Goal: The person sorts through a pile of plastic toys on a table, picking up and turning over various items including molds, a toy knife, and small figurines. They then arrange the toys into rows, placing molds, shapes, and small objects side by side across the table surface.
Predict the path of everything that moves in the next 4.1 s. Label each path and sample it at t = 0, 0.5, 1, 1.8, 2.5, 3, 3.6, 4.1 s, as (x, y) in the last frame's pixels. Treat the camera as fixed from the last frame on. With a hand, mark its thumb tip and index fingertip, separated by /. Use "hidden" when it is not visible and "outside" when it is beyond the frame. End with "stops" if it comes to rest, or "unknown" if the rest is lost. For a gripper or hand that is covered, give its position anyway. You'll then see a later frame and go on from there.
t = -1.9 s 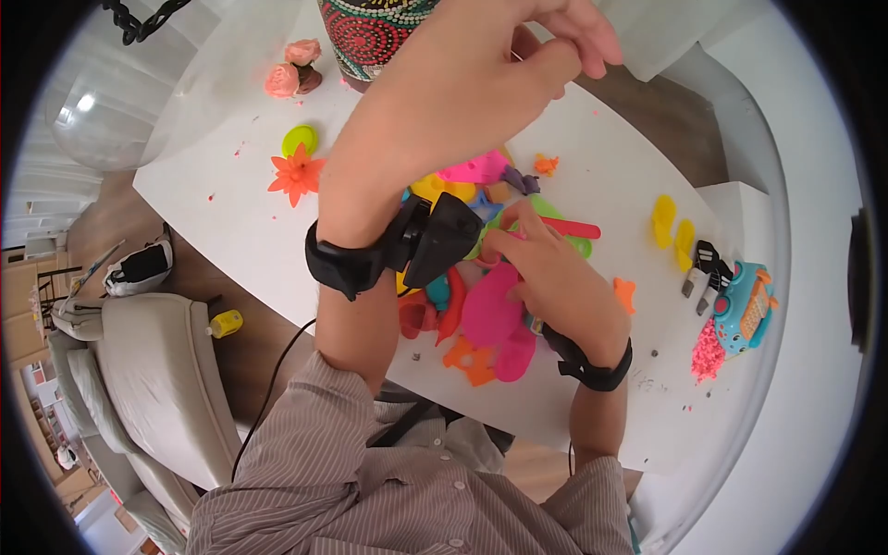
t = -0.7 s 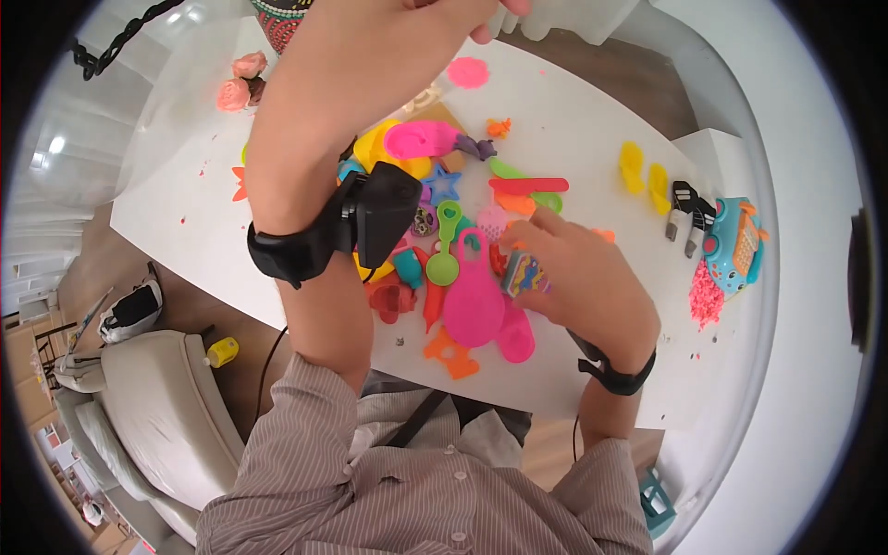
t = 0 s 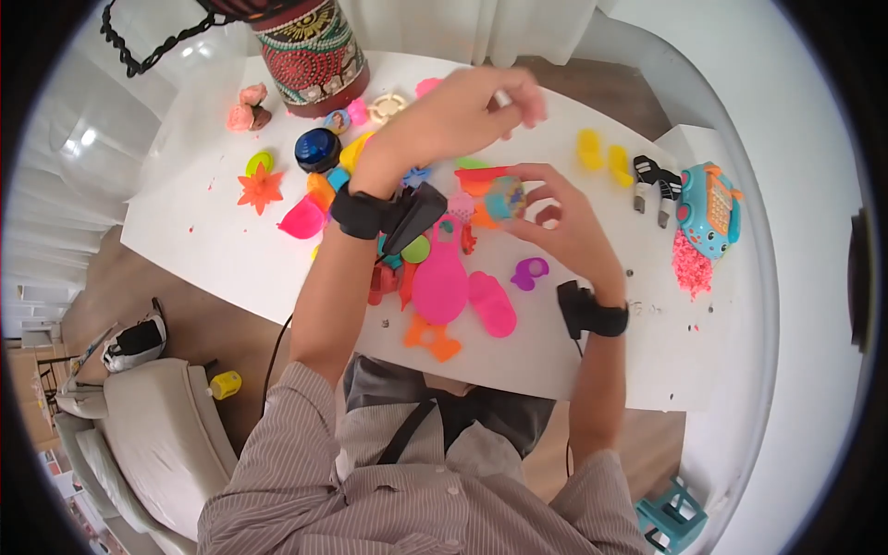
small blue toy can with picture label: (504, 198) (482, 200) (485, 203) hidden hidden hidden (478, 191) (478, 191)
purple plastic toy piece: (529, 273) (529, 273) (513, 259) (514, 192) (525, 195) (512, 185) (481, 152) (470, 146)
flat orange piece with round hole: (431, 337) (431, 337) (431, 337) (431, 337) (431, 337) (431, 337) (425, 338) (448, 360)
left hand: (517, 112)/(532, 120) (475, 154)/(485, 152) (471, 232)/(500, 203) (498, 205)/(515, 180) (505, 214)/(531, 174) (512, 201)/(524, 174) (496, 166)/(480, 156) (485, 159)/(477, 145)
right hand: (508, 231)/(511, 180) (540, 262)/(540, 221) (526, 263)/(530, 243) (533, 207)/(527, 186) (544, 186)/(542, 178) (533, 192)/(535, 185) (445, 360)/(426, 321) (465, 383)/(422, 337)

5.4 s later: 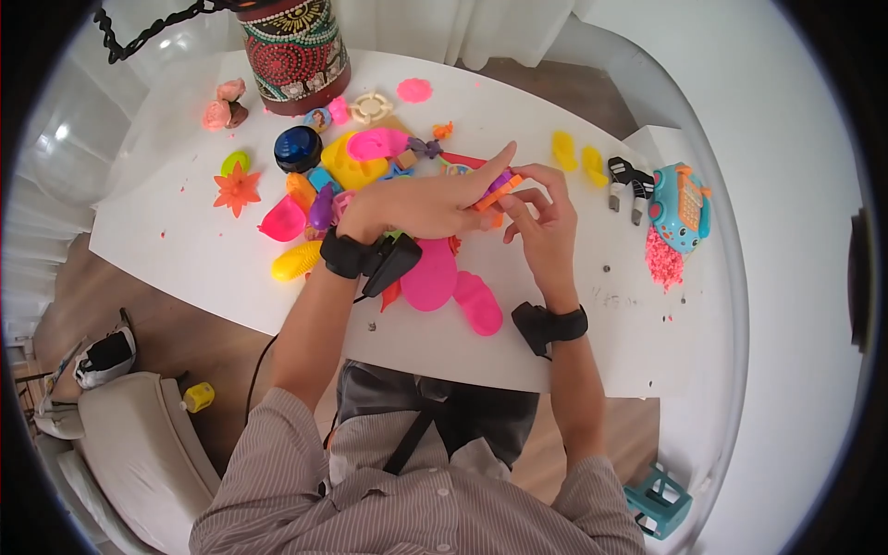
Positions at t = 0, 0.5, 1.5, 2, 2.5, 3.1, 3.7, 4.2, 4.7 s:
purple plastic toy piece: (497, 183) (504, 177) (520, 154) (525, 170) (524, 157) (528, 166) (520, 157) (525, 170) (531, 175)
flat orange piece with round hole: (498, 193) (500, 182) (515, 162) (521, 166) (523, 168) (522, 171) (517, 167) (522, 168) (529, 172)
left hand: (487, 228)/(513, 152) (501, 206)/(493, 172) (509, 173)/(515, 147) (513, 178)/(517, 156) (514, 175)/(520, 153) (516, 177)/(522, 157) (510, 175)/(513, 153) stops
right hand: (501, 196)/(514, 165) (516, 190)/(511, 171) (532, 184)/(528, 161) (537, 185)/(529, 167) (536, 188)/(535, 164) (533, 192)/(528, 171) (535, 190)/(531, 166) (540, 188)/(534, 168) (541, 186)/(537, 183)

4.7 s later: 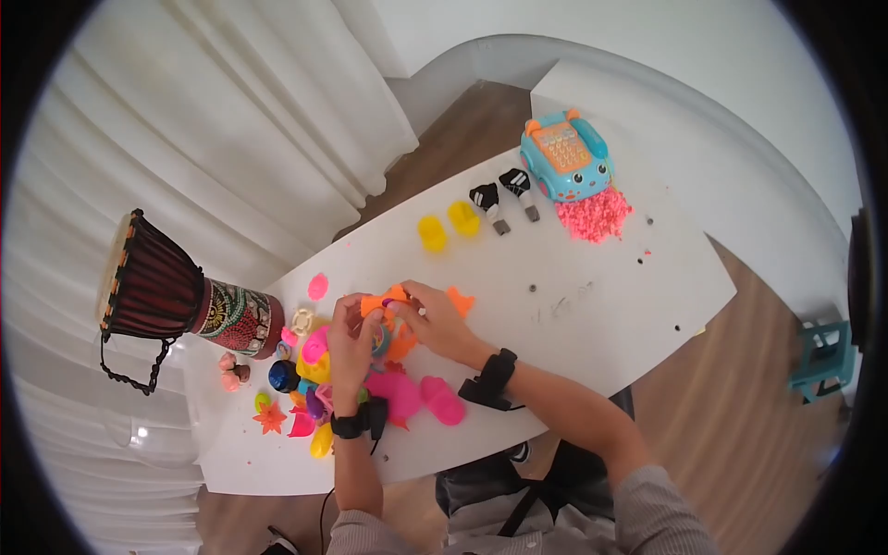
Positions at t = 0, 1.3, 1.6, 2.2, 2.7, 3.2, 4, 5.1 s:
purple plastic toy piece: (387, 301) (384, 302) (385, 303) (371, 312) (359, 319) (364, 325) (368, 333) (354, 336)
flat orange piece with round hole: (384, 301) (381, 299) (379, 300) (377, 308) (384, 303) (383, 316) (380, 322) (367, 301)
left hand: (380, 312)/(370, 299) (377, 312)/(370, 297) (374, 313)/(364, 291) (376, 326)/(361, 294) (362, 333)/(354, 305) (371, 342)/(360, 310) (374, 334)/(363, 311) (368, 324)/(347, 298)
right hand: (393, 306)/(397, 301) (392, 307)/(388, 293) (390, 305)/(390, 296) (389, 315)/(394, 312) (395, 298)/(393, 289) (388, 307)/(376, 307) (385, 315)/(376, 296) (391, 314)/(385, 288)

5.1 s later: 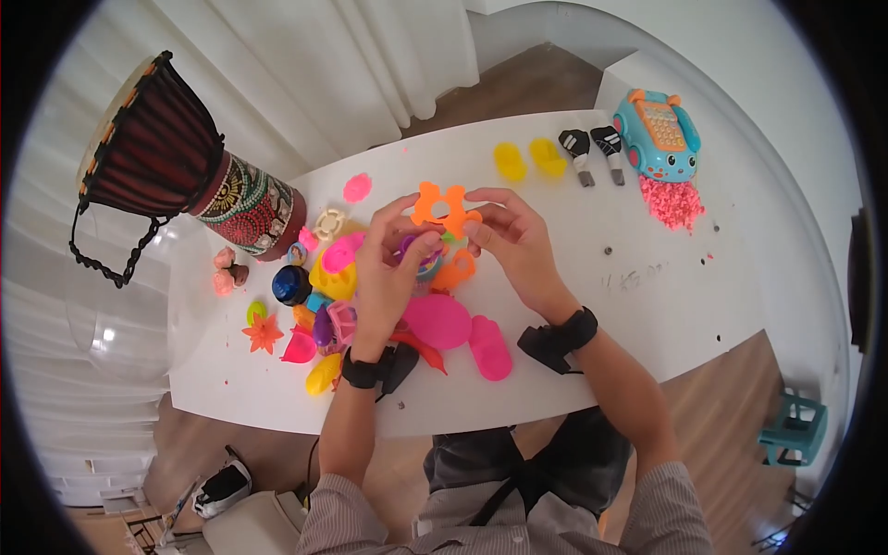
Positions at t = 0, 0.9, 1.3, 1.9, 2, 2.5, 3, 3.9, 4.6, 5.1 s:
small blue toy can with picture label: (429, 265) (429, 265) (430, 265) (406, 282) stops
purple plastic toy piece: (415, 248) hidden hidden hidden hidden hidden hidden hidden (356, 288) (356, 288)
flat orange piece with round hole: (443, 210) (419, 249) (410, 248) (409, 263) (410, 260) (404, 234) (390, 205) (430, 220) (430, 231) (426, 223)
rounded orange mold: hidden hidden hidden (426, 249) (426, 249) (420, 247) (446, 257) (446, 216) (453, 222) (466, 221)
green toy knife: hidden (442, 233) (442, 233) (442, 233) (430, 234) (413, 238) stops
orange scalloped toy with loop handle: (454, 271) (451, 273) (476, 301) (467, 326) stops
left hand: (438, 237)/(418, 200) (398, 229)/(377, 228) (396, 226)/(387, 216) (396, 240)/(391, 237) (397, 241)/(393, 243) (393, 228)/(383, 228) (386, 222)/(366, 196) (429, 240)/(422, 202) (448, 246)/(436, 219) (440, 239)/(420, 210)
right hand: (471, 232)/(468, 200) (457, 278)/(461, 262) (451, 278)/(453, 255) (459, 282)/(444, 252) (461, 284)/(446, 256) (460, 283)/(444, 263) (460, 273)/(462, 256) (454, 241)/(455, 213) (461, 241)/(451, 196) (467, 233)/(478, 195)

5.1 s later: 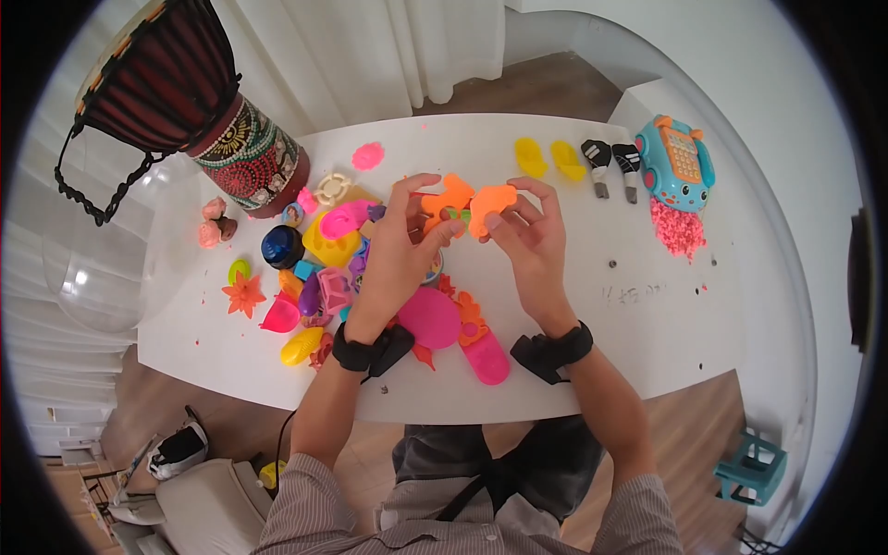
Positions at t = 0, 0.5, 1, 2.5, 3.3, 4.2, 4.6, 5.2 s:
flat orange piece with round hole: (445, 203) (470, 204) (449, 191) (448, 206) (446, 191) (470, 220) (619, 217) (626, 222)
rounded orange mold: (490, 208) (477, 206) (474, 197) (515, 182) (503, 199) (503, 235) (641, 233) (656, 241)
left hand: (458, 222)/(442, 188) (471, 241)/(462, 179) (449, 215)/(439, 173) (428, 197)/(422, 188) (440, 210)/(430, 170) (458, 229)/(459, 185) (456, 227)/(457, 210) (454, 228)/(453, 220)
right hand: (490, 221)/(507, 184) (481, 217)/(497, 189) (492, 213)/(498, 202) (507, 199)/(511, 176) (509, 219)/(499, 186) (471, 248)/(474, 204) (617, 243)/(625, 210) (636, 244)/(635, 218)

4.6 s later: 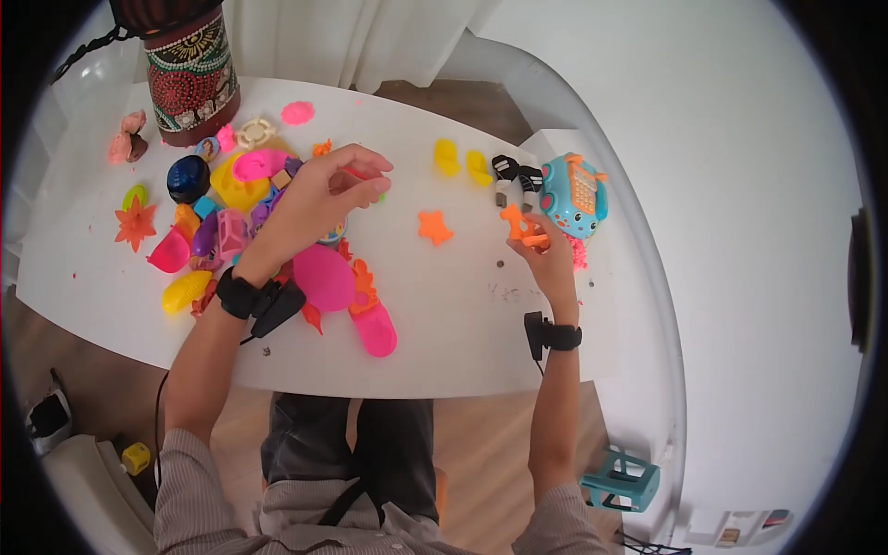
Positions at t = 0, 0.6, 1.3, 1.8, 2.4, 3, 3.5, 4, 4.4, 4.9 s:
rounded orange mold: (536, 240) (544, 252) (548, 252) (380, 210) (375, 230) (376, 226) (497, 219) (492, 231) stops
green toy knife: hidden hidden (356, 191) (319, 165) (334, 164) stops
orange star-shaped mold: (434, 228) (434, 228) (434, 228) (434, 228) (434, 228) (434, 228) (434, 228) (434, 228) (434, 228) (370, 205)
left hand: (384, 187)/(386, 174) (382, 188)/(379, 182) (364, 205)/(375, 181) (358, 228)/(374, 194) (364, 220)/(378, 197) (355, 235)/(364, 213) (351, 235)/(372, 212) (350, 233)/(374, 211) (348, 225)/(375, 190) (351, 226)/(370, 182)
right hand: (510, 245)/(524, 218) (525, 253)/(528, 230) (535, 250)/(543, 239) (382, 228)/(384, 203) (385, 214)/(377, 188) (382, 245)/(389, 220) (500, 228)/(506, 204) (495, 242)/(495, 221) (493, 240)/(493, 214) (380, 226)/(386, 200)

